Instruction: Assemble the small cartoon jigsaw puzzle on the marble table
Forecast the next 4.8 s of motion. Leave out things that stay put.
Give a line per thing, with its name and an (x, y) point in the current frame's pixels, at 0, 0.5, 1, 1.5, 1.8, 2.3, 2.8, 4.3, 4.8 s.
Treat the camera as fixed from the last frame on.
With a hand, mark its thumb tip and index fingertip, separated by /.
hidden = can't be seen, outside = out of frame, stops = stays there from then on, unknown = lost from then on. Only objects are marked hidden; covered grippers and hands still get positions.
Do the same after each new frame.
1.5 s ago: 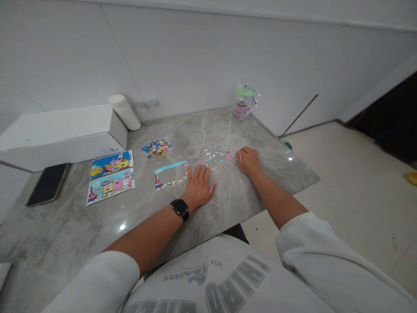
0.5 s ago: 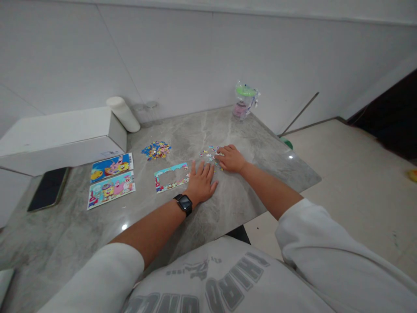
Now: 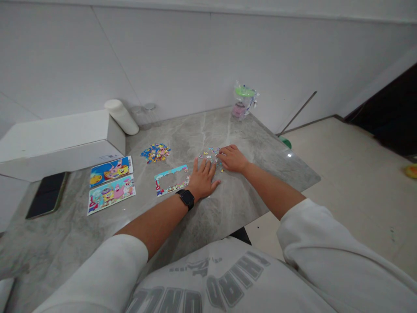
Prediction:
small pink jigsaw piece: hidden hidden hidden hidden hidden hidden (232, 144) (204, 147) (179, 173)
left hand: (221, 181)/(217, 165) (216, 179)/(212, 164) (212, 166)/(210, 155) (217, 161)/(216, 154) (216, 160)/(214, 153) (180, 154)/(173, 159) (125, 182)/(122, 193) (149, 178)/(149, 192) (177, 180)/(176, 183)
right hand: (221, 162)/(216, 158) (217, 160)/(211, 156) (233, 151)/(226, 148) (236, 150)/(230, 146) (235, 150)/(227, 147) (235, 147)/(227, 143) (238, 151)/(230, 145) (203, 149)/(203, 149) (179, 176)/(179, 171)

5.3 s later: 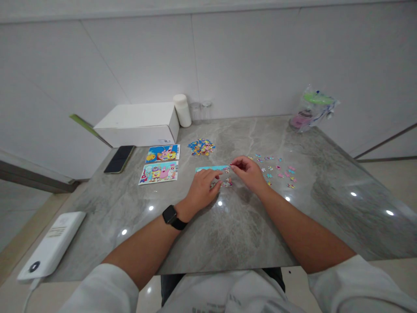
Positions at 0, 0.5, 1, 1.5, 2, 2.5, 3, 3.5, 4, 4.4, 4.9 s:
left hand: (221, 182)/(224, 177) (228, 198)/(233, 186) (228, 198)/(232, 186) (228, 198)/(232, 186) (228, 199)/(232, 186) (229, 197)/(232, 185) (229, 197)/(232, 186) (229, 196)/(232, 184) (222, 184)/(224, 173) (227, 186)/(227, 173) (205, 182)/(205, 167)
right hand: (229, 167)/(230, 166) (230, 174)/(226, 174) (229, 174)/(226, 173) (229, 175)/(226, 174) (230, 175)/(227, 173) (232, 175)/(227, 171) (232, 175)/(227, 172) (232, 175)/(227, 175) (231, 176)/(226, 175) (231, 176)/(226, 175) (232, 177)/(227, 169)

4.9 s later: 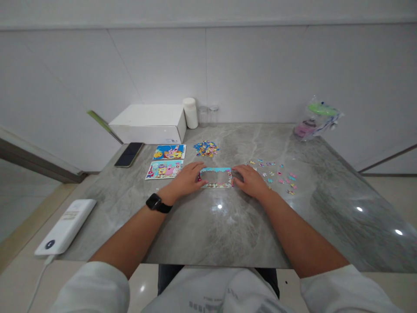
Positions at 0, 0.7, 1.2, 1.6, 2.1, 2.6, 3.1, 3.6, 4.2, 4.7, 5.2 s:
left hand: (208, 182)/(209, 167) (201, 189)/(203, 174) (201, 188)/(201, 178) (201, 189)/(200, 180) (201, 188)/(201, 180) (202, 188)/(202, 179) (201, 189)/(203, 176) (202, 192)/(203, 180) (203, 192)/(203, 180) (204, 188)/(204, 174) (198, 177)/(200, 170)
right hand: (234, 179)/(230, 171) (231, 187)/(226, 175) (231, 187)/(226, 175) (231, 187)/(230, 182) (231, 188)/(231, 185) (231, 187)/(231, 185) (230, 187)/(229, 185) (232, 190)/(231, 188) (231, 192)/(232, 188) (230, 187)/(229, 183) (237, 176)/(233, 174)

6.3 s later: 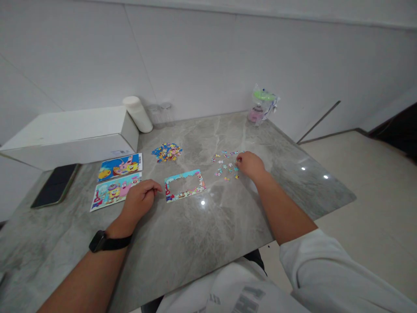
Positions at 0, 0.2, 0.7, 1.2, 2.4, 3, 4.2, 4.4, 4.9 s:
small white patterned jigsaw piece: (238, 160) (237, 161) (234, 157) (226, 159) (219, 163) (217, 171) (214, 183) stops
small yellow jigsaw piece: (237, 177) (237, 177) (237, 177) (237, 177) (237, 177) (237, 177) (237, 177) (237, 177) (253, 176)
right hand: (238, 163)/(237, 162) (237, 164)/(237, 164) (235, 159)/(232, 159) (229, 161)/(227, 161) (222, 167)/(220, 167) (219, 171)/(217, 172) (257, 140)/(254, 138) (255, 145)/(255, 138) (258, 177)/(256, 175)

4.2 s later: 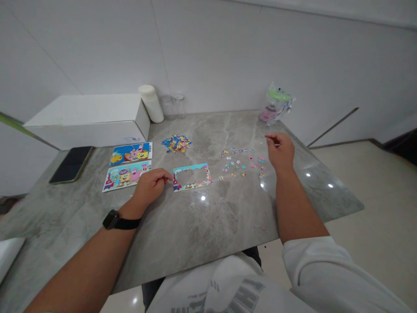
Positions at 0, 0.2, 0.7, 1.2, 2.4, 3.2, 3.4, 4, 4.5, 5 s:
small yellow jigsaw piece: (262, 174) (262, 174) (262, 173) (258, 171) (176, 164) (180, 171) (187, 175) (189, 181) stops
left hand: (161, 180)/(171, 182) (161, 181)/(171, 181) (161, 180)/(171, 181) (162, 181)/(173, 182) (177, 175)/(176, 176) (178, 179)/(180, 181) (181, 184)/(183, 183) (186, 191)/(189, 192) stops
right hand: (269, 139)/(265, 137) (266, 144)/(266, 137) (264, 177)/(263, 174) (259, 174)/(260, 173) (178, 166)/(179, 165) (180, 173)/(182, 170) (189, 177)/(190, 175) (192, 180)/(190, 180) stops

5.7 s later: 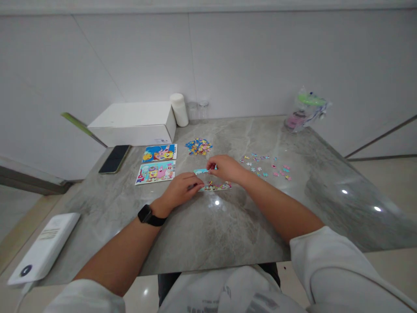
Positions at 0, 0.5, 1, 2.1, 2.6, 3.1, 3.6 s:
right hand: (209, 172)/(208, 171) (238, 142)/(241, 145) (261, 140)/(264, 145) (270, 182)/(266, 180) (266, 184)/(265, 183) (267, 184)/(266, 184) (270, 184)/(267, 183)

